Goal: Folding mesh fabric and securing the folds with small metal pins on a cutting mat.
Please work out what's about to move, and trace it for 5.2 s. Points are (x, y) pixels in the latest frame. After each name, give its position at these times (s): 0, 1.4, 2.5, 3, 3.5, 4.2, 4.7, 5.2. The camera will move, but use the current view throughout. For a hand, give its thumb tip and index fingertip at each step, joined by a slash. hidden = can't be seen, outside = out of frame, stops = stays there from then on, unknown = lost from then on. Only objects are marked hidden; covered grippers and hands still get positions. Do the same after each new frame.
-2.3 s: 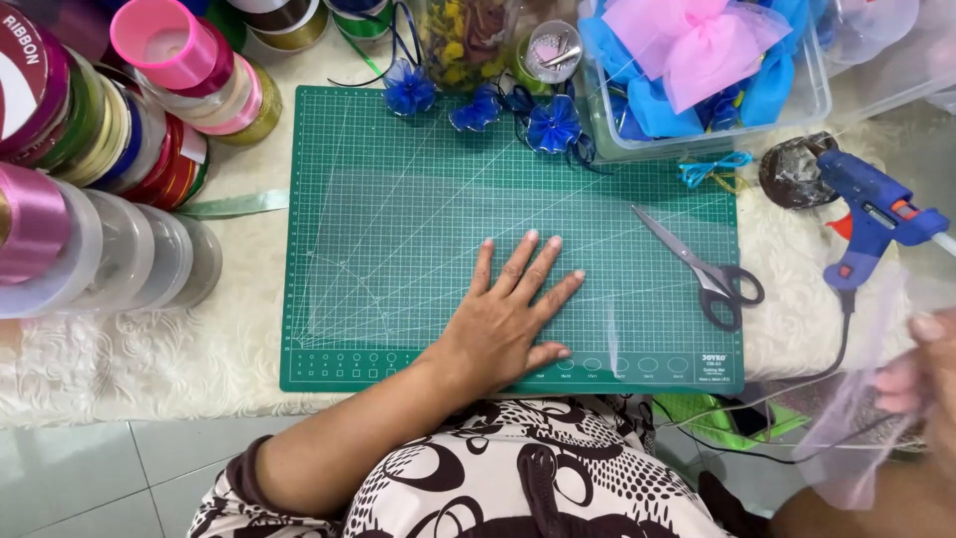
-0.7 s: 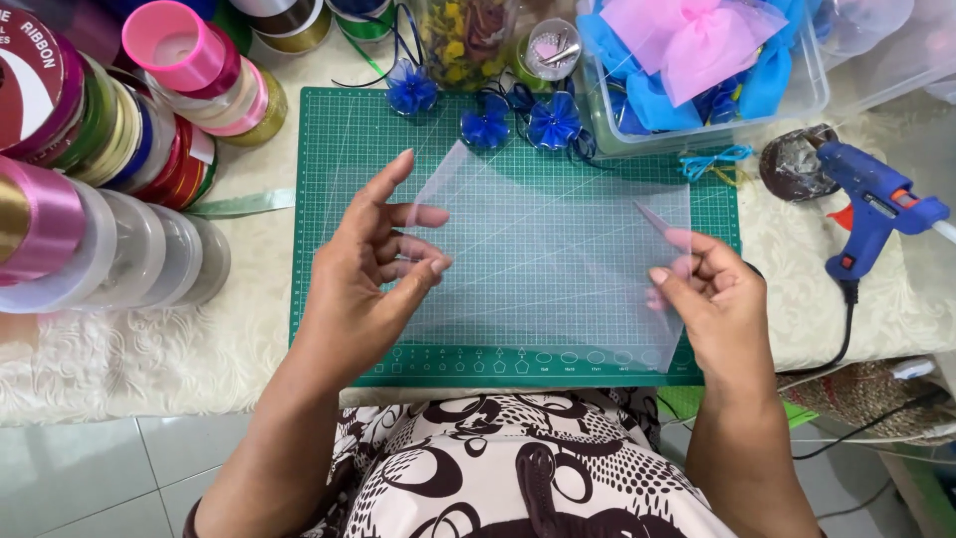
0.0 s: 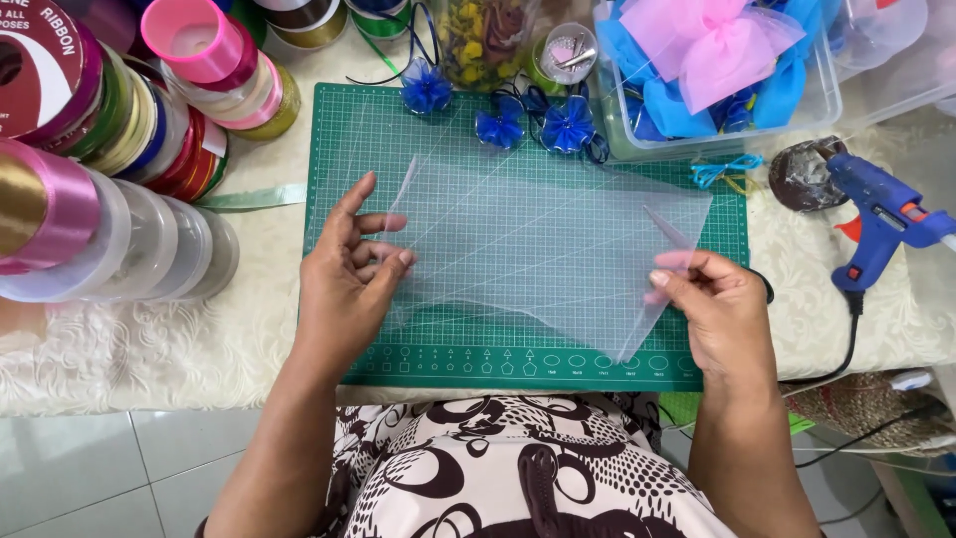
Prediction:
sheer pale pink mesh fabric: (541, 251) (502, 261) (498, 260) (513, 257) (526, 251) (535, 242) (538, 252) (515, 283)
left hand: (398, 260)/(364, 181) (368, 218)/(341, 162) (366, 213)/(343, 149) (388, 170)/(368, 96) (400, 178)/(389, 177) (444, 139)/(433, 135) (429, 165)/(416, 171) (382, 242)/(370, 251)
right hand: (647, 275)/(659, 257) (600, 269)/(613, 234) (623, 266)/(618, 224) (629, 269)/(623, 227) (642, 270)/(643, 232) (639, 268)/(644, 233) (667, 275)/(672, 235) (656, 271)/(645, 236)

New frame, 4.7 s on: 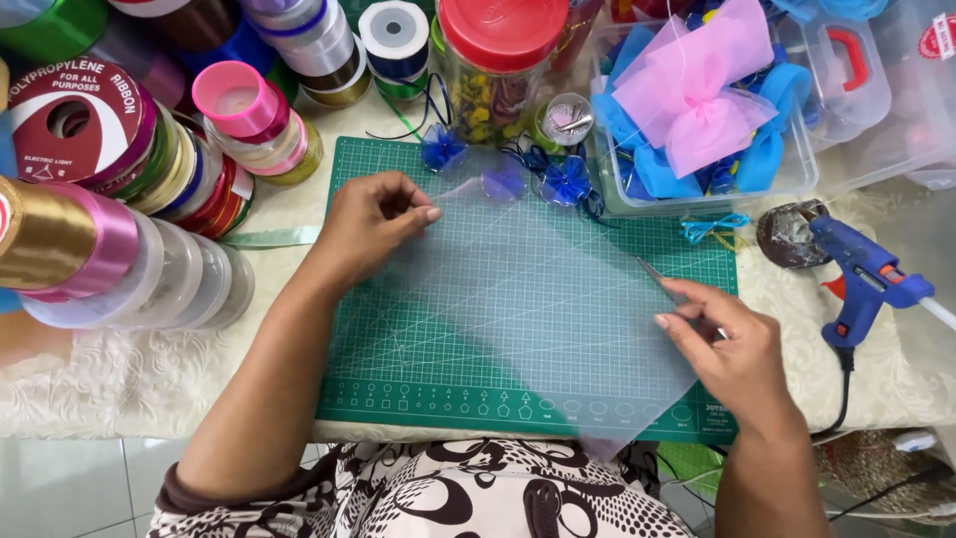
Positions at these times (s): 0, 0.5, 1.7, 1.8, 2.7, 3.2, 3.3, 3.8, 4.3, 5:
sheer pale pink mesh fabric: (538, 296) (518, 324) (498, 333) (497, 332) (512, 316) (510, 311) (507, 311) (488, 315) stops
left hand: (439, 211)/(427, 217) (391, 281)/(380, 289) (364, 299)/(356, 307) (362, 301)/(355, 307) (380, 309)/(374, 316) (377, 321)/(353, 284) (373, 321)/(351, 283) (352, 287)/(336, 255) (536, 342)/(519, 272) (415, 292)/(375, 238)
right hand: (661, 322)/(666, 285) (651, 318)/(641, 284) (594, 445)/(606, 396) (600, 438)/(611, 409) (644, 380)/(662, 371) (674, 368)/(670, 354) (666, 358)/(657, 343) (643, 317)/(632, 278) (539, 333)/(549, 274) (558, 338)/(594, 268)

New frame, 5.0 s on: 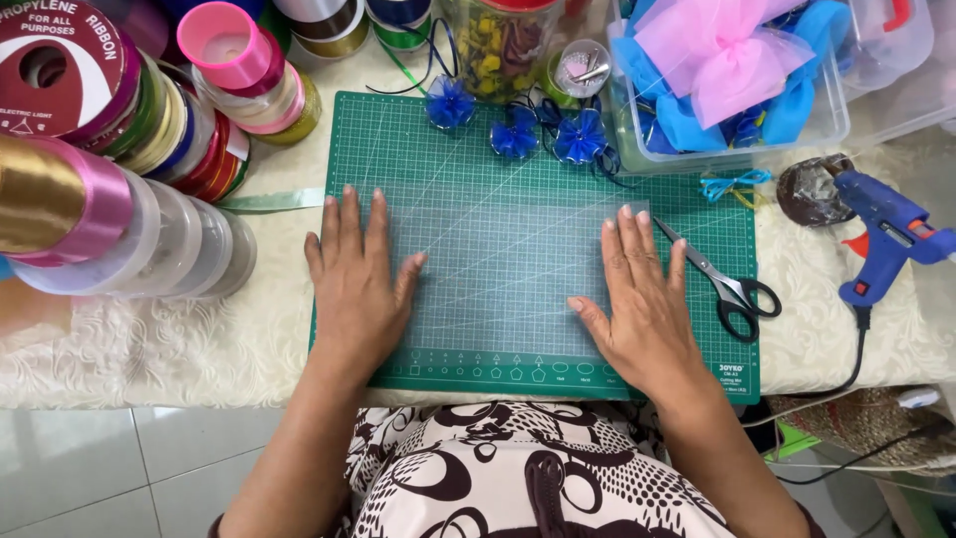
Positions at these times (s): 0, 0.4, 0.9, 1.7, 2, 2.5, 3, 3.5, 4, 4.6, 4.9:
sheer pale pink mesh fabric: (487, 279) (487, 279) (500, 282) (548, 278) (545, 278) (529, 277) (523, 271) (523, 267) (521, 274) (510, 271) (512, 281)
left hand: (421, 254)/(378, 198) (405, 238)/(415, 168) (529, 249)/(550, 165) (416, 244)/(433, 230) (415, 231)/(427, 196) (396, 214)/(389, 173) (390, 223)/(378, 170) (387, 209)/(377, 169) (381, 251)/(377, 186) (385, 229)/(384, 217) (380, 225)/(381, 214)
right hand: (570, 299)/(607, 226) (646, 230)/(664, 198) (645, 216)/(659, 219) (703, 218)/(730, 195) (701, 214)/(724, 195) (678, 213)/(697, 196) (680, 210)/(698, 195) (674, 206)/(695, 191) (687, 215)/(711, 194) (594, 206)/(601, 169) (406, 199)/(398, 168)

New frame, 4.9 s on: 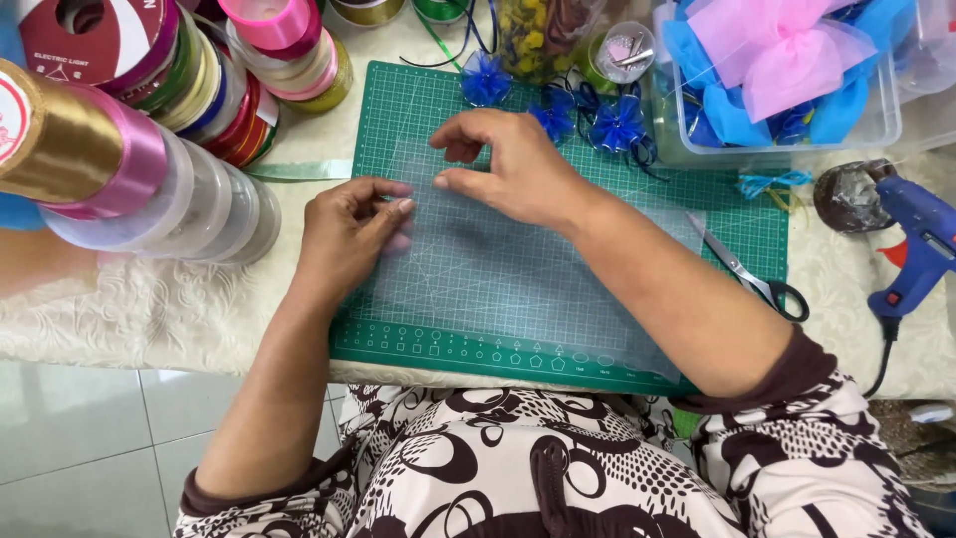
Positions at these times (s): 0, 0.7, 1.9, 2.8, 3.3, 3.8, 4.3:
left hand: (409, 203)/(411, 192) (373, 270)/(370, 219) (364, 301)/(362, 235) (458, 244)/(432, 181) (466, 250)/(439, 186) (501, 286)/(436, 186) (495, 274)/(437, 188)
right hand: (440, 178)/(435, 145) (417, 155)/(416, 159) (417, 156)/(423, 159) (416, 155)/(427, 159) (459, 173)/(452, 153) (642, 206)/(637, 169) (545, 358)/(557, 318)

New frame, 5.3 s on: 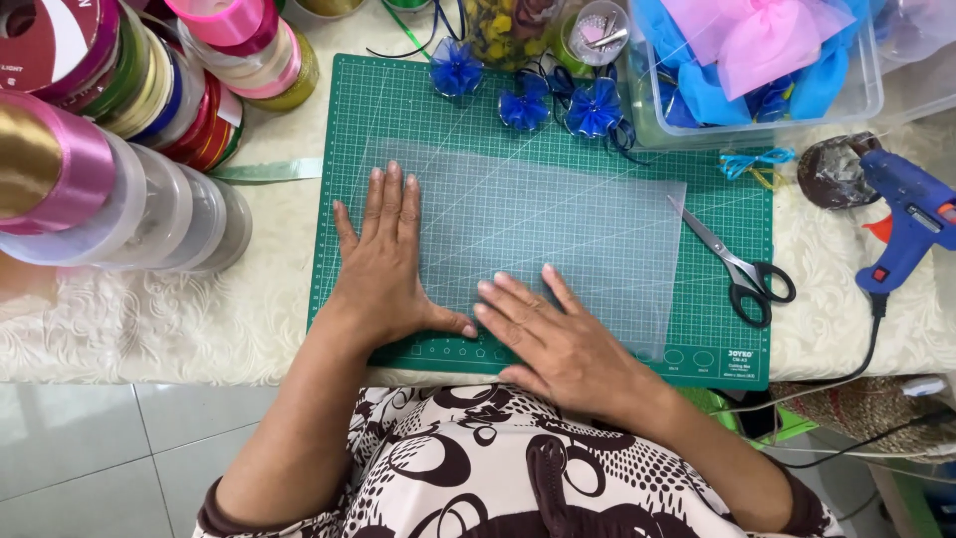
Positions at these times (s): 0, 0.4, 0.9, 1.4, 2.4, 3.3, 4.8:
left hand: (476, 332)/(408, 179) (472, 335)/(404, 178) (469, 347)/(423, 194) (426, 323)/(420, 280) (432, 291)/(416, 285) (391, 269)/(384, 272) (397, 259)/(367, 267)
right hand: (493, 374)/(477, 307) (594, 404)/(624, 322) (618, 368)/(624, 343) (621, 348)/(621, 338) (647, 325)/(639, 324) (660, 298)/(661, 295) (656, 285)/(666, 293)

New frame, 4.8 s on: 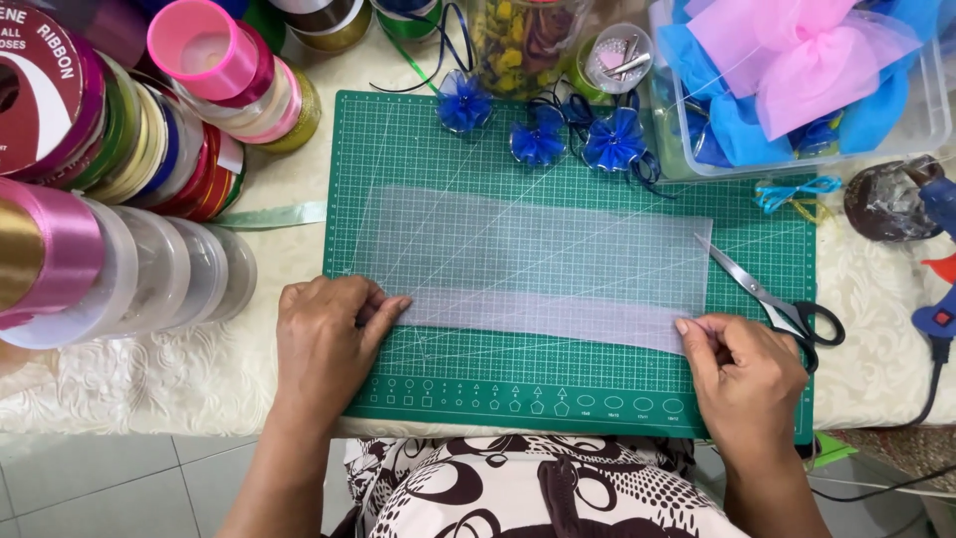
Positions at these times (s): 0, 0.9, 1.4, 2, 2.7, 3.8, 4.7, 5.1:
small silver metal clip: (629, 64) (629, 64) (629, 64) (627, 66) hidden (608, 131) (544, 358) (537, 353)
left hand: (406, 303)/(376, 313) (437, 334)/(487, 310) (529, 420)/(524, 310) (529, 435)/(524, 313) (530, 435)/(524, 311) (532, 431)/(527, 310) (535, 429)/(518, 308) (537, 431)/(510, 310)
right hand: (684, 325)/(696, 334) (659, 354)/(641, 320) (641, 380)/(628, 331) (679, 112)/(659, 114) (649, 51)/(623, 73) (620, 136)/(621, 119) (549, 394)/(549, 384) (537, 388)/(540, 387)

